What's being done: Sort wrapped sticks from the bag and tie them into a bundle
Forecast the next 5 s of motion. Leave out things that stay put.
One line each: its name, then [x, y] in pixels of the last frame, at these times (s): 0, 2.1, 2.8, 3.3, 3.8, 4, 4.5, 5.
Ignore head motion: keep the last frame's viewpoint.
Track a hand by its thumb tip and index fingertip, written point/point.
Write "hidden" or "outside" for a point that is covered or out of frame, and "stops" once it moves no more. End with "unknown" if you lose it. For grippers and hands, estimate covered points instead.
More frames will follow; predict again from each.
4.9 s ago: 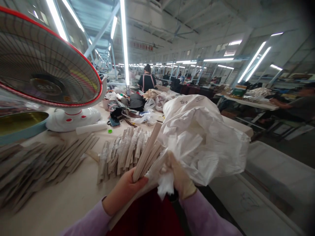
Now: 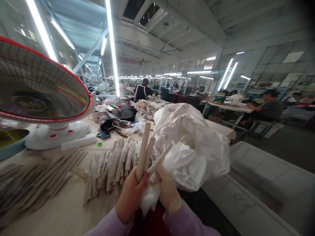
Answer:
bunch of flat beige sticks: [145, 157] [157, 138] [158, 161] [158, 169] [149, 166] [148, 170] [147, 169] [93, 168]
bunch of clear plastic sleeves: hidden hidden [188, 158] [206, 149] [169, 174] [180, 169] [164, 182] [179, 183]
left hand: [146, 176]/[143, 179] [159, 159]/[156, 162] [158, 162]/[161, 173] [163, 183]/[158, 185] [153, 181]/[149, 183] [154, 184]/[147, 188] [149, 183]/[145, 188] [103, 180]/[101, 184]

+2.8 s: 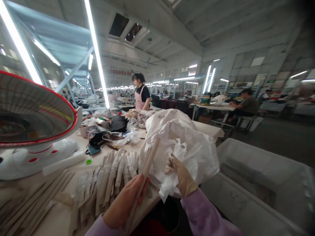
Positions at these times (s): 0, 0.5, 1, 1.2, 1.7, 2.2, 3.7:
bunch of flat beige sticks: [144, 172] [145, 180] [136, 178] [137, 182] [136, 181] [76, 190] [138, 156]
bunch of clear plastic sleeves: [175, 164] [190, 152] [157, 183] [167, 176] [153, 193] [169, 191] [156, 186]
left hand: [144, 173]/[149, 183] [149, 194]/[146, 197] [141, 193]/[137, 197] [142, 197]/[137, 202] [138, 196]/[134, 202] [87, 202]/[85, 207] [145, 165]/[143, 172]
right hand: [171, 153]/[170, 158] [178, 147]/[177, 152] [153, 177]/[153, 182] [160, 168]/[159, 174] [156, 172]/[156, 181] [165, 173]/[162, 172] [150, 188]/[147, 184]

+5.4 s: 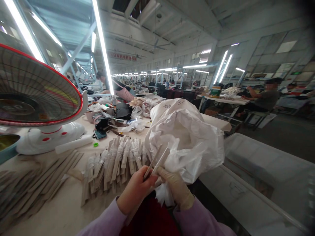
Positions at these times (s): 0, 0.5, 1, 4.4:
bunch of flat beige sticks: [153, 167] [149, 178] [146, 182] [161, 171]
bunch of clear plastic sleeves: [173, 172] [181, 164] [161, 182] [196, 161]
left hand: [155, 180]/[152, 182] [151, 184]/[144, 194] [146, 189]/[141, 200] [160, 177]/[163, 184]
right hand: [161, 163]/[161, 163] [173, 156]/[171, 165] [164, 165]/[162, 172] [189, 150]/[189, 158]

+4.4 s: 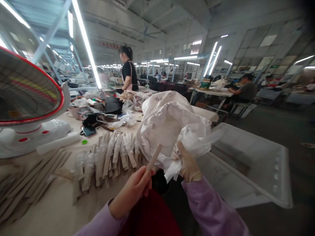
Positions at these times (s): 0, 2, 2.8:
bunch of flat beige sticks: [152, 162] [148, 164] [83, 167]
bunch of clear plastic sleeves: [186, 149] [167, 159] [155, 171]
left hand: [152, 167]/[155, 173] [140, 181]/[137, 193] [89, 164]/[90, 162]
right hand: [179, 140]/[180, 147] [162, 149]/[158, 155] [151, 158]/[150, 155]

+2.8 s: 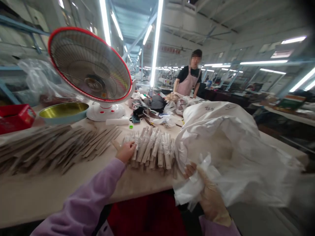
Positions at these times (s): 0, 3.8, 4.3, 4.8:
bunch of flat beige sticks: hidden [101, 131] [126, 145] [178, 175]
left hand: [135, 145]/[135, 143] [102, 132]/[99, 133] unknown

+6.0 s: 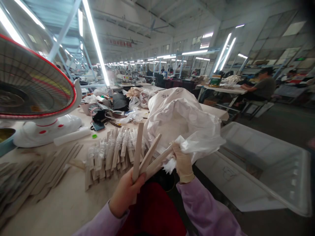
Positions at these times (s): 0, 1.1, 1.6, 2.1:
bunch of clear plastic sleeves: [190, 147] [164, 173] [159, 169] [154, 166]
bunch of flat beige sticks: [142, 161] [65, 160] [78, 156] [141, 151]
left hand: [147, 174]/[143, 179] [85, 168]/[83, 165] [89, 162]/[88, 157] [138, 171]/[135, 169]
right hand: [170, 145]/[171, 149] [160, 152]/[156, 151] unknown

